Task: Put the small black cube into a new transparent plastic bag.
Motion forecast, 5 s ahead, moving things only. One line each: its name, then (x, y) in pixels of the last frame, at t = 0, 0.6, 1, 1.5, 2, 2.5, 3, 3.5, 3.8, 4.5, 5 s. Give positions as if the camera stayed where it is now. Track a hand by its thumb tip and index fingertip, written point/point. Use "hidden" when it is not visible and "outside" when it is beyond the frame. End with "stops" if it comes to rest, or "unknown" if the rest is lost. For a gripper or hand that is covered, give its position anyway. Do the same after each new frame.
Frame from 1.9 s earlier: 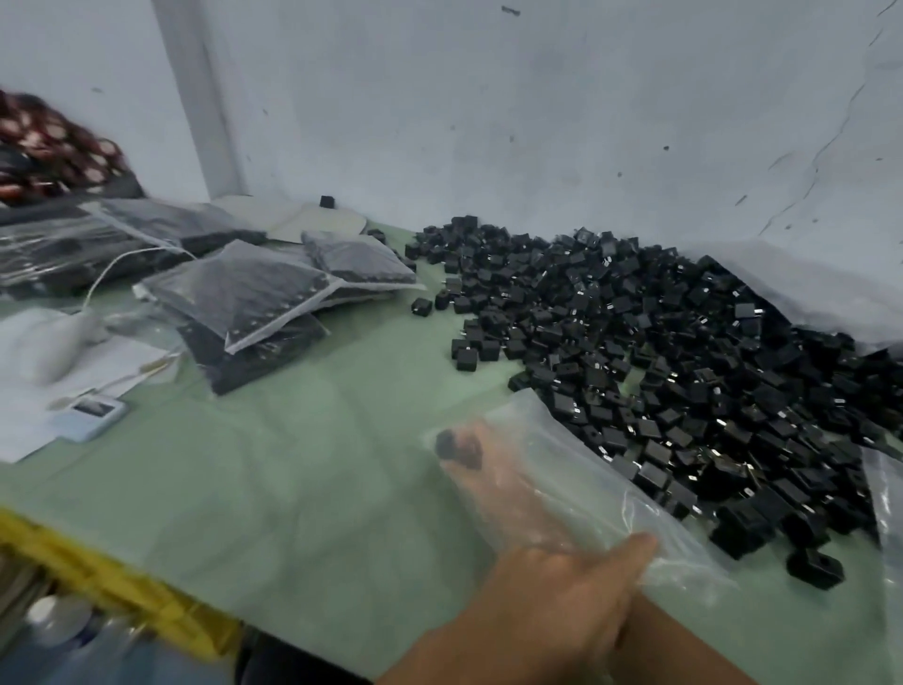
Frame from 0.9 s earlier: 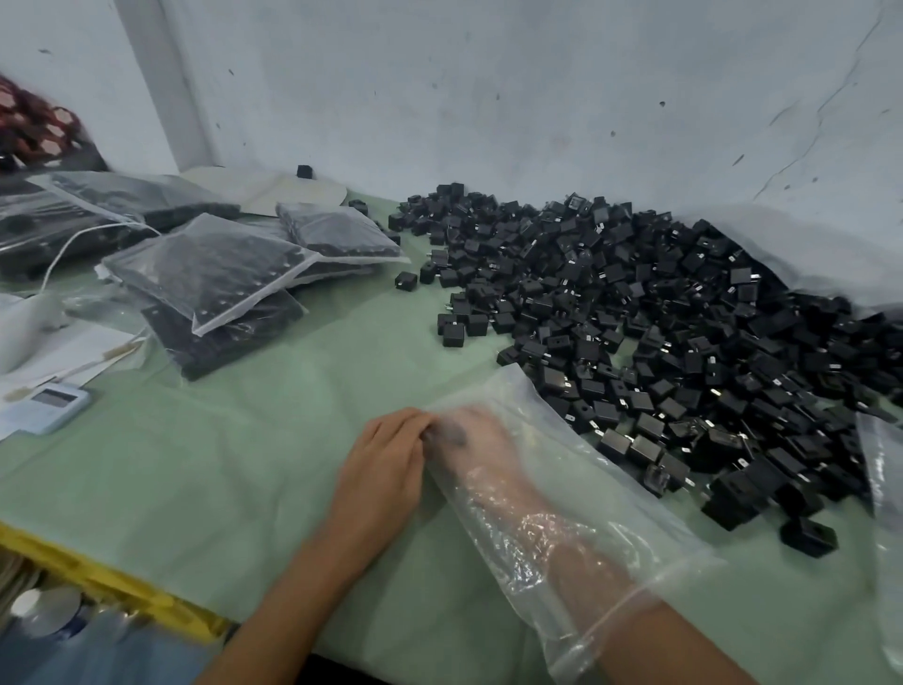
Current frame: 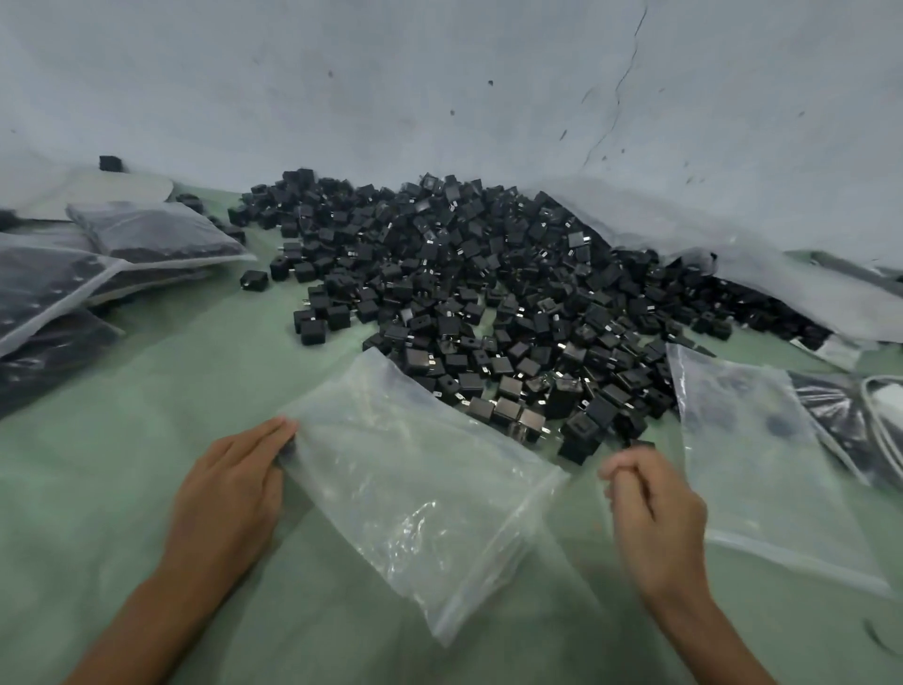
small black cube adapter: hidden (579, 441) (456, 520) (339, 420) (320, 424) (299, 425) stops
small black cube adapter: (581, 431) (581, 431) (581, 431) (581, 431) (581, 431) (581, 431) (581, 431) (581, 431) (581, 431) (625, 483) (395, 479)
left hand: (269, 465)/(282, 429) (268, 464)/(281, 429) (268, 464)/(283, 430) (260, 474)/(283, 434) (258, 474)/(280, 427) (273, 437)/(273, 422) (286, 400)/(292, 417) (299, 393)/(297, 421) stops
right hand: (613, 463)/(590, 454) (576, 458)/(575, 440) (448, 550)/(433, 514) (327, 437)/(323, 407) (306, 427)/(297, 443) (298, 424)/(288, 432) (302, 423)/(303, 436) (325, 448)/(319, 424) (575, 535)/(553, 541) (633, 493)/(602, 481) (372, 482)/(377, 462)

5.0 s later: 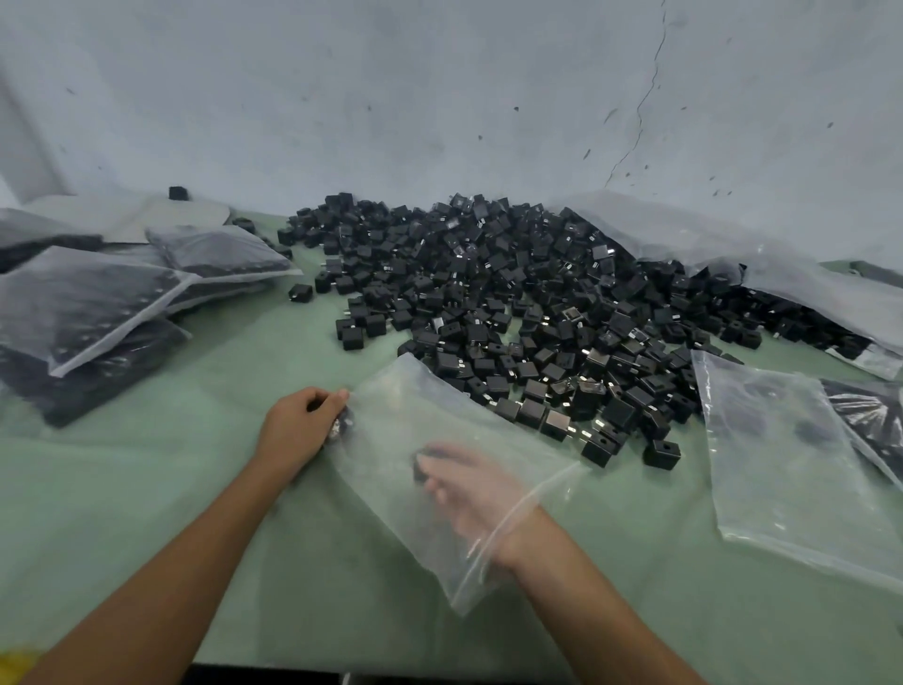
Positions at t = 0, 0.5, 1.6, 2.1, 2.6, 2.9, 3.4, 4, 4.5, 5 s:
small black cube adapter: (427, 466) (365, 417) hidden (352, 412) (354, 412) (355, 412) (354, 411) (351, 416) hidden hidden
small black cube adapter: (556, 424) (556, 424) (556, 424) (556, 424) (565, 407) (574, 582) (396, 412) (384, 403) stops
left hand: (343, 392)/(344, 418) (342, 390)/(340, 416) (355, 378)/(341, 415) (358, 380)/(354, 406) (358, 377)/(355, 405) (357, 377)/(355, 405) (358, 379)/(353, 410) (354, 378)/(347, 409) (365, 370)/(361, 402) (376, 375)/(366, 404)
right hand: (407, 467)/(412, 451) (386, 419)/(376, 401) unknown

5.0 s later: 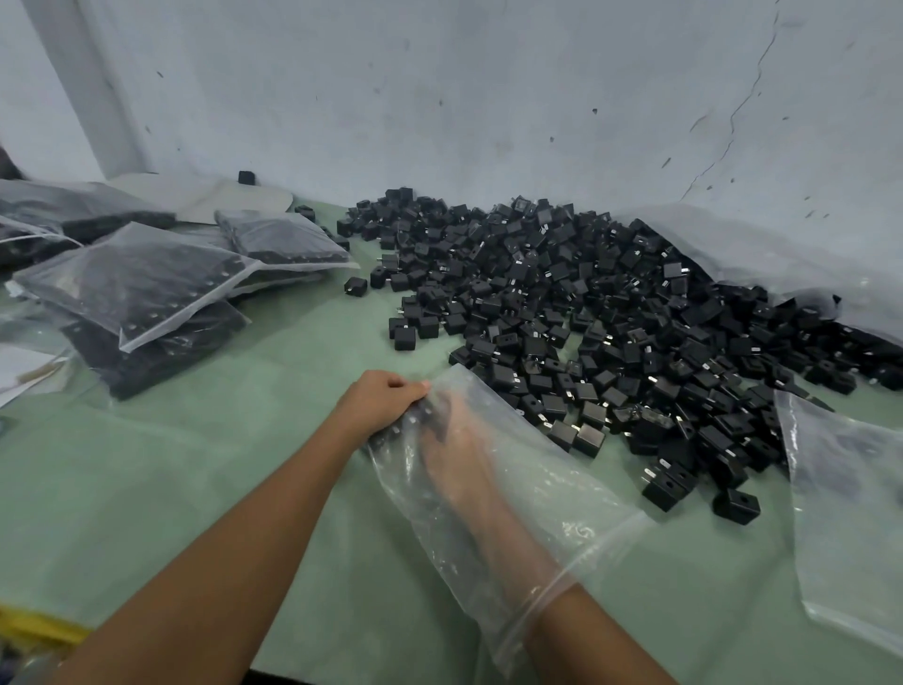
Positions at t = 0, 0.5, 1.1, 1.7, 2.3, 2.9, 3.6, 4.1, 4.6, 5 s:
transparent zip bag: (501, 508) (491, 508) (490, 505) (491, 504) (493, 498) stops
small black cube adapter: (663, 490) (663, 490) (670, 500) (580, 599) (468, 412) (450, 406) (451, 410) (444, 405) (433, 404) (433, 400)
left hand: (428, 380)/(415, 409) (427, 381)/(418, 406) (428, 378)/(419, 401) (428, 380)/(420, 406) (428, 378)/(420, 406) (425, 376)/(423, 403) (426, 378)/(414, 409) (427, 378)/(414, 408) (432, 377)/(435, 392) (432, 376)/(435, 392)
right hand: (429, 422)/(437, 403) (642, 575)/(627, 565) (657, 507)/(653, 485) (571, 596)/(562, 561) (451, 424)/(450, 404) (443, 401)/(450, 400) (450, 409)/(449, 397) (453, 418)/(444, 396) unknown

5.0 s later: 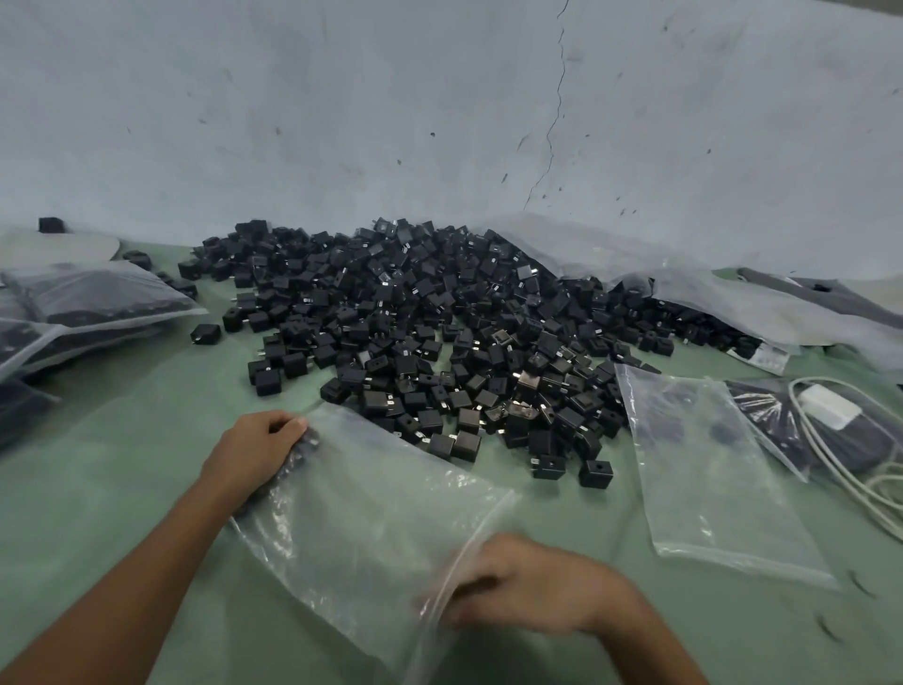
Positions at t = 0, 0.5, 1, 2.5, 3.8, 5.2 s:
transparent zip bag: (370, 530) (379, 530) (380, 532) (390, 533) (383, 539) (361, 569)
small black cube adapter: (305, 442) (304, 444) (304, 442) (303, 445) hidden (280, 460)
small black cube adapter: (595, 473) (601, 469) (583, 465) (334, 443) (304, 445) (294, 451)
left hand: (301, 417)/(307, 433) (301, 417)/(306, 434) (301, 416)/(307, 433) (296, 417)/(306, 440) (281, 432)/(290, 450) (269, 387)/(291, 432)
right hand: (464, 593)/(439, 583) (588, 478)/(586, 456) (591, 454)/(565, 448) (338, 449)/(330, 422) (307, 458)/(309, 428) (290, 476)/(293, 439)

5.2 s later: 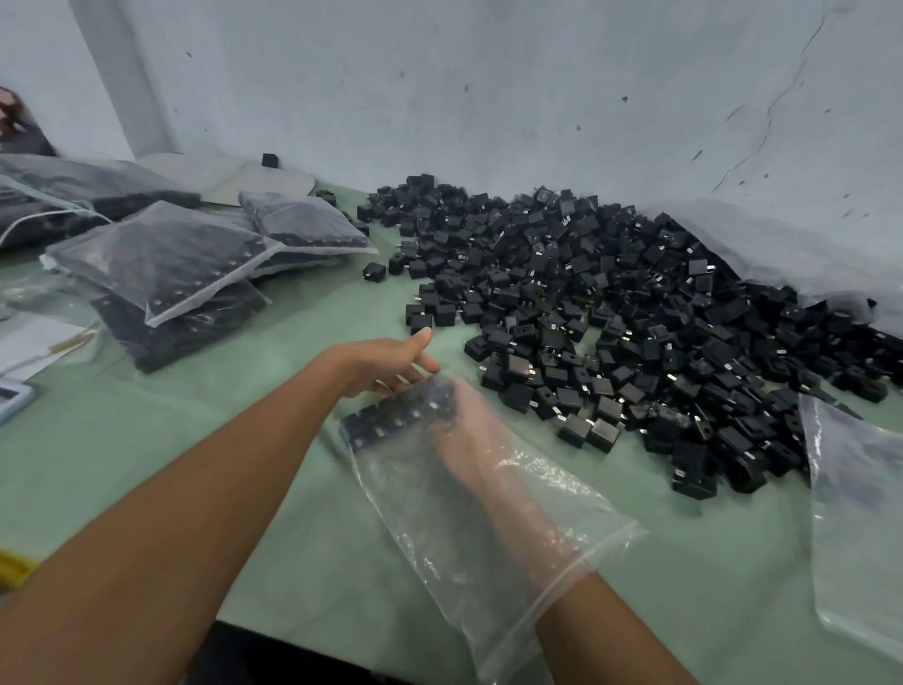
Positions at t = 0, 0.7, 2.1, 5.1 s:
small black cube adapter: (602, 435) (602, 435) (679, 591) (459, 396)
left hand: (429, 330)/(438, 375) (454, 371)/(450, 386) (451, 368)/(451, 382) (451, 360)/(444, 378)
right hand: (434, 414)/(441, 381) (447, 414)/(450, 390) (659, 567)/(624, 554) (451, 423)/(442, 414)

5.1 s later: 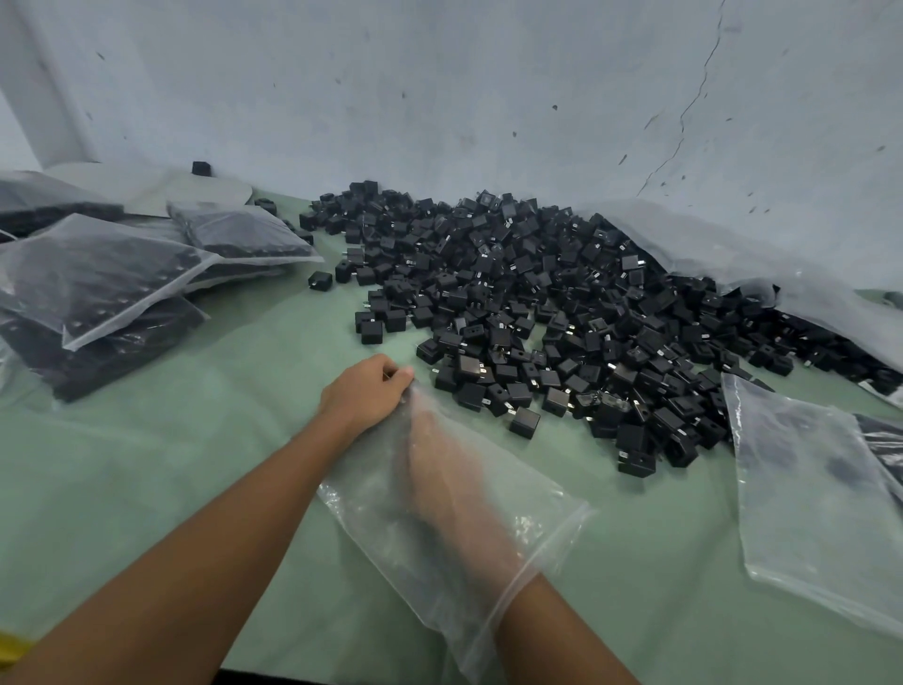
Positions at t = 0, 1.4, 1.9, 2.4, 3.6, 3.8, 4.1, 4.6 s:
transparent zip bag: (449, 516) (437, 512) (439, 476) hidden (461, 496) (493, 492) (493, 496) (481, 499)
small black cube adapter: hidden (309, 435) (309, 435) (309, 435) (326, 430) (360, 427) stops
small black cube adapter: hidden hidden (349, 414) (349, 414) (352, 412) (386, 409) (391, 411) (394, 410)
small black cube adapter: hidden hidden (367, 404) (367, 404) (369, 404) (401, 400) (408, 401) (411, 402)
small black cube adapter: hidden hidden (382, 395) (382, 395) (385, 396) (415, 393) (422, 394) (426, 395)
small black cube adapter: hidden hidden (396, 387) (396, 387) (400, 387) (429, 386) (434, 387) (438, 387)
small black cube adapter: (413, 400) hidden (409, 379) (409, 379) (413, 380) (442, 379) (449, 380) (451, 381)
small black cube adapter: (523, 422) (618, 542) hidden hidden (368, 465) (391, 460) (377, 466) (370, 465)
left hand: (403, 365)/(398, 383) (435, 363)/(409, 350) (525, 542)/(516, 514) unknown
right hand: (407, 427)/(399, 419) (621, 509)/(604, 502) (502, 575)/(487, 552) unknown

